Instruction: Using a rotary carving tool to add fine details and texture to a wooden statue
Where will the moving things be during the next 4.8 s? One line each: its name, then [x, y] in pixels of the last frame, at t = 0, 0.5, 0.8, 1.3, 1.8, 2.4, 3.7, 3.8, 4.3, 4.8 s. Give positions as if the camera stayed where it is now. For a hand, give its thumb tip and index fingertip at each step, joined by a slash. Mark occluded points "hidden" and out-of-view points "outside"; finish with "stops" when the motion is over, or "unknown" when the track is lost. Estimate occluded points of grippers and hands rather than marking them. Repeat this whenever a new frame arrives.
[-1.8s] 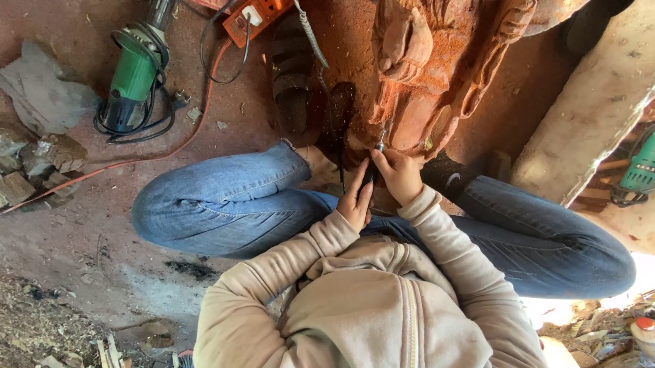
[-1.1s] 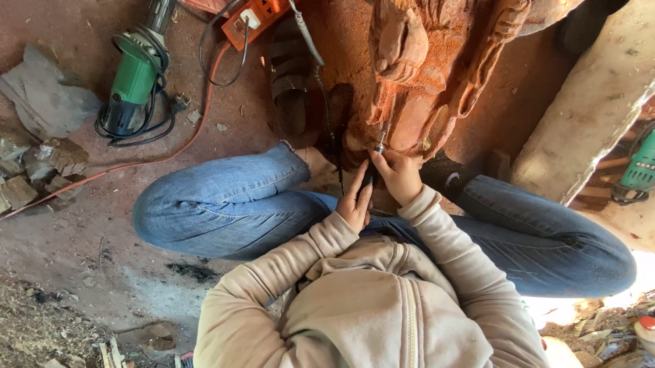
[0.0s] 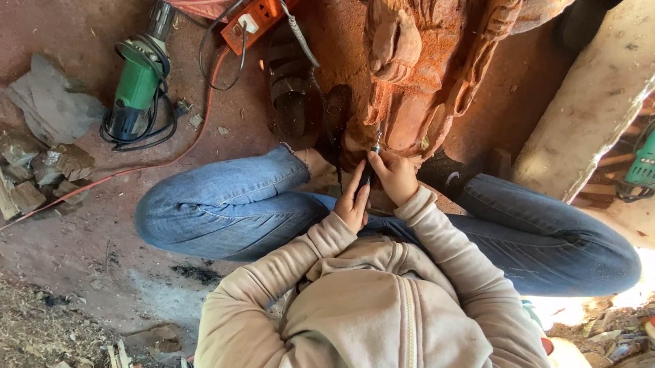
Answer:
black rotary carving handpiece: [367, 172] [367, 176] [369, 180] [377, 170] [380, 142] [379, 144] [379, 147] [376, 151] [377, 152] [374, 158]
left hand: [365, 188]/[361, 165] [364, 190]/[361, 167] [366, 199]/[362, 172] [379, 186]/[370, 154] [380, 158]/[375, 127] [380, 160]/[375, 130] [376, 162]/[374, 134] [377, 168]/[372, 139] stops
right hand: [369, 154]/[378, 172] [368, 157]/[378, 175] [372, 158]/[377, 180] [377, 148]/[389, 170] [381, 122]/[390, 146] [381, 122]/[392, 149] [380, 127]/[388, 152] [377, 131]/[385, 155] [379, 131]/[388, 157] [376, 138]/[384, 164]

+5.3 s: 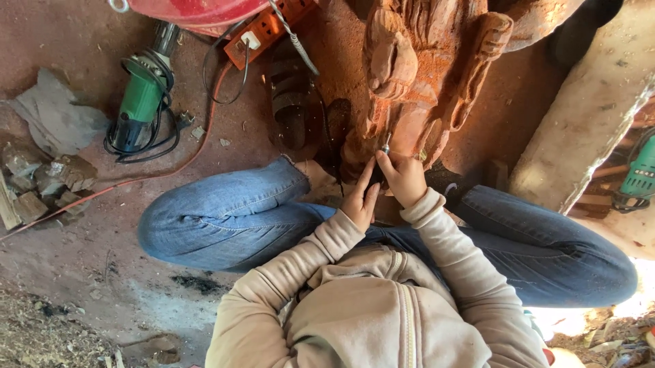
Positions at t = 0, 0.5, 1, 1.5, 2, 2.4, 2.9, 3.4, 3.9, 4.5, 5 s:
black rotary carving handpiece: [377, 173] [381, 181] [388, 171] [383, 172] [380, 177] [381, 176] [381, 170] [391, 157] [388, 159] [388, 167] [388, 159]
left hand: [378, 186]/[375, 158] [383, 204]/[376, 165] [398, 197]/[388, 149] [390, 197]/[380, 151] [387, 201]/[370, 160] [391, 199]/[377, 156] [388, 196]/[379, 151] [387, 182]/[386, 137] [388, 184]/[386, 138] [390, 189]/[385, 145] [387, 183]/[384, 137]
right hand: [379, 152]/[387, 176] [382, 159]/[388, 177] [392, 152]/[385, 160] [389, 150]/[381, 162] [388, 154]/[383, 171] [387, 153]/[383, 172] [387, 151]/[381, 165] [405, 140]/[395, 143] [399, 141]/[391, 148] [398, 149]/[389, 152] [398, 141]/[388, 141]

